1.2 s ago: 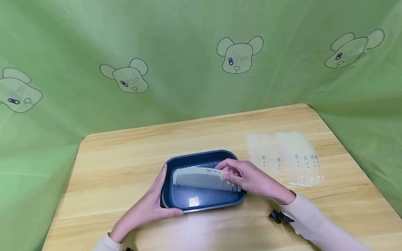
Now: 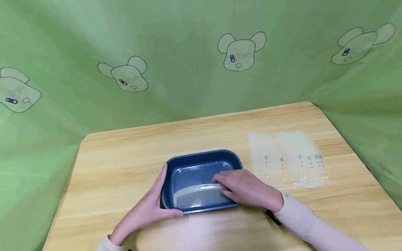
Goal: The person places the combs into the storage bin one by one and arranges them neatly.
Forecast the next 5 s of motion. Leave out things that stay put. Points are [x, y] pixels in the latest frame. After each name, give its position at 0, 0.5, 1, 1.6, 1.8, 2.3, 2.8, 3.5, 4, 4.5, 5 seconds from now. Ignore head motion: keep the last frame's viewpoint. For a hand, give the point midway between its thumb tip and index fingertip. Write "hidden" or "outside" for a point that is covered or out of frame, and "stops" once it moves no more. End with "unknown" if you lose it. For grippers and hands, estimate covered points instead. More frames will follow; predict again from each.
translucent cream comb: [259, 156] [259, 156] [259, 156] [259, 156] [259, 156] [259, 156] [258, 159] [252, 155] [247, 150] [233, 154] [217, 166]
right hand: [226, 186] [225, 186] [231, 174] [249, 159] [257, 154] [267, 155] [268, 156] [266, 151] [266, 147] [254, 152] [241, 162]

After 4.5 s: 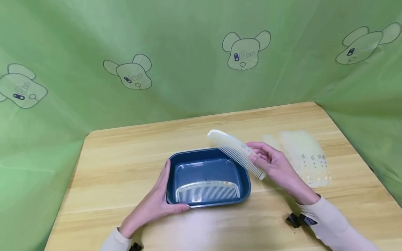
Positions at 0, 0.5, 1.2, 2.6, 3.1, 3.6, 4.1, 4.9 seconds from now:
translucent cream comb: [237, 153] [221, 164] [212, 182] [207, 192] stops
right hand: [256, 151] [244, 160] [232, 174] [227, 182] [226, 183] [233, 169] [252, 158] [276, 154]

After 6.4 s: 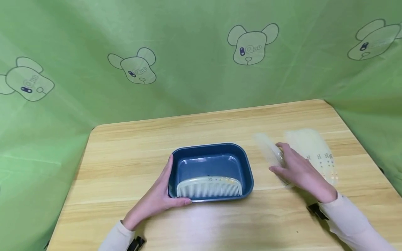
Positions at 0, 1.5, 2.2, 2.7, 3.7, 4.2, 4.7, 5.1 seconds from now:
translucent cream comb: [273, 155] [252, 154] [225, 165] [215, 173] [210, 186] stops
right hand: [282, 154] [265, 151] [242, 160] [231, 167] [226, 177] [226, 181] [227, 178] [236, 165]

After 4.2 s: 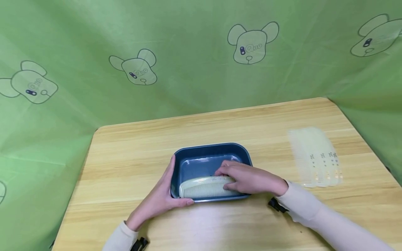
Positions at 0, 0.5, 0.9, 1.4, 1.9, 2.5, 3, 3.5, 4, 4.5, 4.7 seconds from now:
translucent cream comb: [304, 157] [304, 157] [304, 157] [304, 157] [304, 157] [304, 157] [297, 152] [292, 152] [284, 148] [271, 146] [265, 146]
right hand: [228, 181] [228, 178] [237, 165] [262, 150] [281, 149] [300, 149] [309, 152] [308, 152] [298, 148] [289, 143] [284, 144]

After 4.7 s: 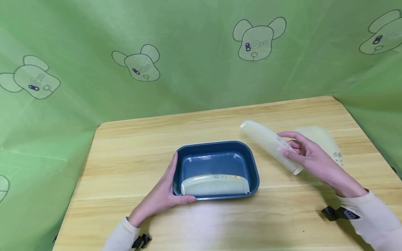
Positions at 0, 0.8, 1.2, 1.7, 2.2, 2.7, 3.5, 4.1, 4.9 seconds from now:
translucent cream comb: [272, 146] [248, 155] [233, 164] [217, 178] [216, 182] stops
right hand: [288, 143] [266, 151] [253, 157] [237, 167] [234, 172] [233, 175] [232, 178] [234, 170] [275, 155]

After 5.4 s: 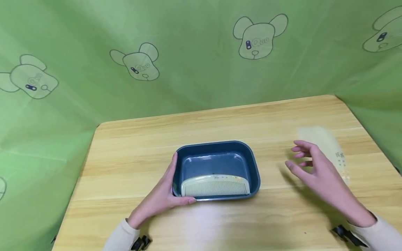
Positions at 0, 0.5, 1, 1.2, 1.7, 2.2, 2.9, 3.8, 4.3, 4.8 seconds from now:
translucent cream comb: [311, 138] [311, 138] [314, 156] [312, 157] [301, 153] [300, 153] [292, 151] [270, 147] [247, 156] [237, 166]
right hand: [299, 152] [319, 151] [326, 156] [325, 156] [317, 157] [313, 155] [308, 149] [287, 147] [270, 154] [261, 162]

